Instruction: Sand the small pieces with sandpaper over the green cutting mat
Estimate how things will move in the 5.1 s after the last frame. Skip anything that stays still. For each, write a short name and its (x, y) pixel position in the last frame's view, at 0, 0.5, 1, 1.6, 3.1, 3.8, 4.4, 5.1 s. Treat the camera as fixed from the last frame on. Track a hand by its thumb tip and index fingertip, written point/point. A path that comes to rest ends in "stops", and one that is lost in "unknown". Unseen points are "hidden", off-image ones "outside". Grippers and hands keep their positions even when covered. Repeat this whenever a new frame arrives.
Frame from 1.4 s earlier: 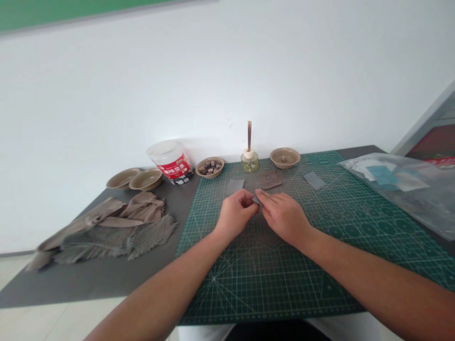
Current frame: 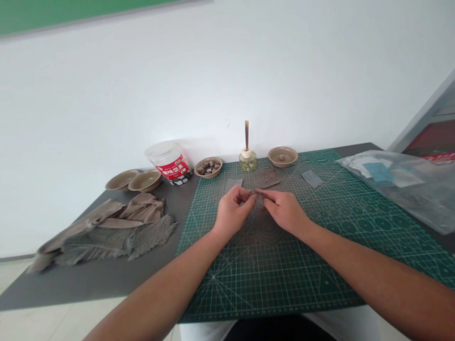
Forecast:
folded gray sandpaper: (258, 193) (257, 194) (269, 190) (266, 194) (266, 201) (269, 199) (264, 219) (259, 220)
small dark wooden piece: (253, 192) (251, 192) (249, 191) (255, 198) (255, 201) (249, 192) (257, 204) (258, 214)
left hand: (255, 197)/(251, 201) (256, 199)/(251, 204) (252, 195)/(247, 197) (259, 204)/(256, 198) (260, 210)/(260, 202) (253, 197)/(249, 190) (258, 211)/(260, 206) (258, 220)/(258, 216)
right hand: (264, 198)/(255, 190) (264, 202)/(255, 189) (266, 194)/(263, 192) (262, 201)/(262, 200) (262, 207)/(255, 205) (262, 206)/(260, 206) (260, 208)/(259, 199) (262, 221)/(264, 219)

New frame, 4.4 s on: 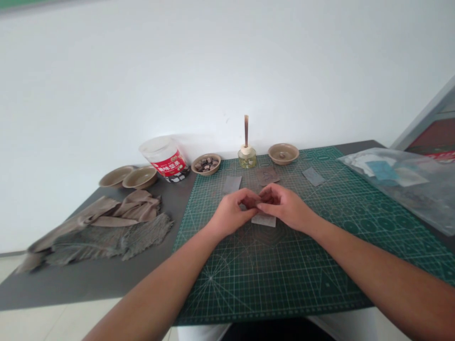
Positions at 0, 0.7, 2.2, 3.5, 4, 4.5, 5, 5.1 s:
small dark wooden piece: (257, 204) (258, 213) (270, 222) (267, 217) (273, 212) (272, 210) (266, 220) (272, 216)
left hand: (258, 210)/(259, 205) (257, 219)/(257, 216) (256, 220)/(263, 212) stops
right hand: (259, 207)/(258, 198) (262, 220)/(263, 219) (270, 226)/(270, 229) (274, 222)/(274, 226) (271, 219)/(271, 222) (272, 217)/(273, 221) (272, 226)/(270, 228) (272, 223)/(271, 226)

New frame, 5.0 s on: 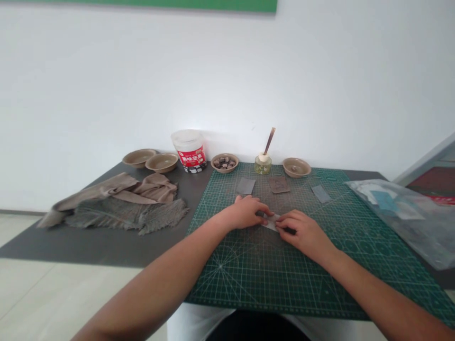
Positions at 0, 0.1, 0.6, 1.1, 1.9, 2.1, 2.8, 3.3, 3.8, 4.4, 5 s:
folded gray sandpaper: (272, 223) (275, 223) (274, 223) (271, 222) (272, 222) (274, 224) (274, 224) (274, 222) (243, 175) (222, 169) (225, 183)
small dark wooden piece: (277, 224) (283, 220) (282, 219) (278, 220) (277, 219) (281, 220) (280, 220) (297, 211) (295, 215) (295, 213) (299, 209)
left hand: (268, 223)/(272, 217) (268, 223)/(273, 217) (268, 223)/(272, 217) (267, 223)/(272, 217) (269, 225)/(273, 218) (269, 224)/(272, 217) (270, 224)/(272, 217) (269, 226)/(270, 214) (242, 183)/(242, 172) (221, 176)/(221, 170) (227, 189)/(227, 183)
right hand: (282, 229)/(279, 231) (281, 227)/(281, 230) (281, 225)/(281, 228) (282, 226)/(281, 229) (281, 227)/(279, 228) (281, 226)/(279, 228) (280, 224)/(282, 227) (296, 213)/(298, 206) (296, 219)/(290, 211) (297, 219)/(291, 212) (299, 214)/(296, 210)

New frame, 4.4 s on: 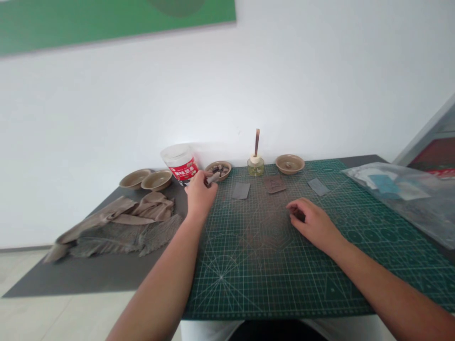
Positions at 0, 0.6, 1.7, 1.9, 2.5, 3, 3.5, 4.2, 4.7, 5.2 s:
folded gray sandpaper: (213, 178) (220, 191) (208, 196) stops
small dark wooden piece: (291, 211) (295, 207) (244, 190) (241, 189) (241, 189) (242, 191) (240, 190) (239, 187) (237, 185) (242, 187)
brown wooden-handled brush: (257, 142) (257, 142) (257, 142) (257, 142) (256, 144) (255, 140) (258, 139) (264, 136) (274, 147) (265, 177)
left hand: (214, 185)/(213, 178) (223, 197)/(222, 190) (245, 194)/(243, 197) (244, 192)/(240, 192) (246, 197)/(246, 191) (248, 198)/(244, 193) (245, 194)/(243, 187) (243, 192)/(239, 186) (241, 190)/(237, 183) (246, 194)/(243, 186)
right hand: (294, 217)/(287, 211) (295, 211)/(292, 208) (244, 197)/(243, 194) (249, 191)/(243, 179) (249, 140)/(256, 136) (250, 137)/(252, 139) (252, 138)/(256, 144) (262, 127)/(264, 135) (283, 135)/(282, 141) (280, 164)/(279, 169)

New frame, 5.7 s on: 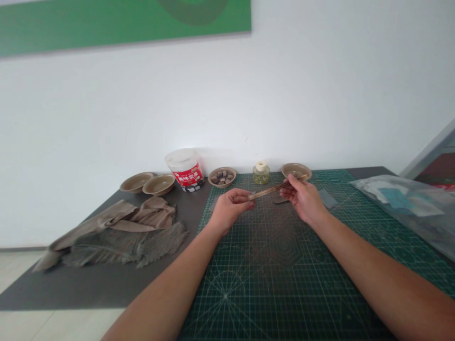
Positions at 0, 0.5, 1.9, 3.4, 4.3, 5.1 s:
brown wooden-handled brush: (274, 189) (275, 188) (268, 143) (271, 144) (269, 143) (264, 150)
right hand: (288, 176)/(287, 182) (291, 174)/(290, 180) (266, 134)/(269, 141) (269, 136)/(272, 142) (266, 135)/(269, 141) (258, 152)/(263, 156)

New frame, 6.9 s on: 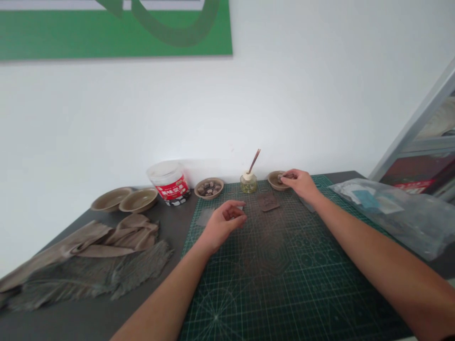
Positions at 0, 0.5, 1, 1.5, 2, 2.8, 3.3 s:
small dark wooden piece: hidden hidden hidden hidden (202, 188) (207, 181) (231, 205)
left hand: (247, 217)/(245, 206) (240, 211)/(241, 204) (241, 213)/(244, 207) (238, 234)/(246, 233) (240, 238)/(247, 240) (232, 212)/(238, 212) (230, 202)/(232, 207)
right hand: (280, 178)/(281, 177) (276, 182)/(280, 181) (275, 182)/(282, 180) (235, 186)/(236, 184) (201, 193)/(201, 187) (205, 181)/(208, 180) (232, 206)/(229, 198)

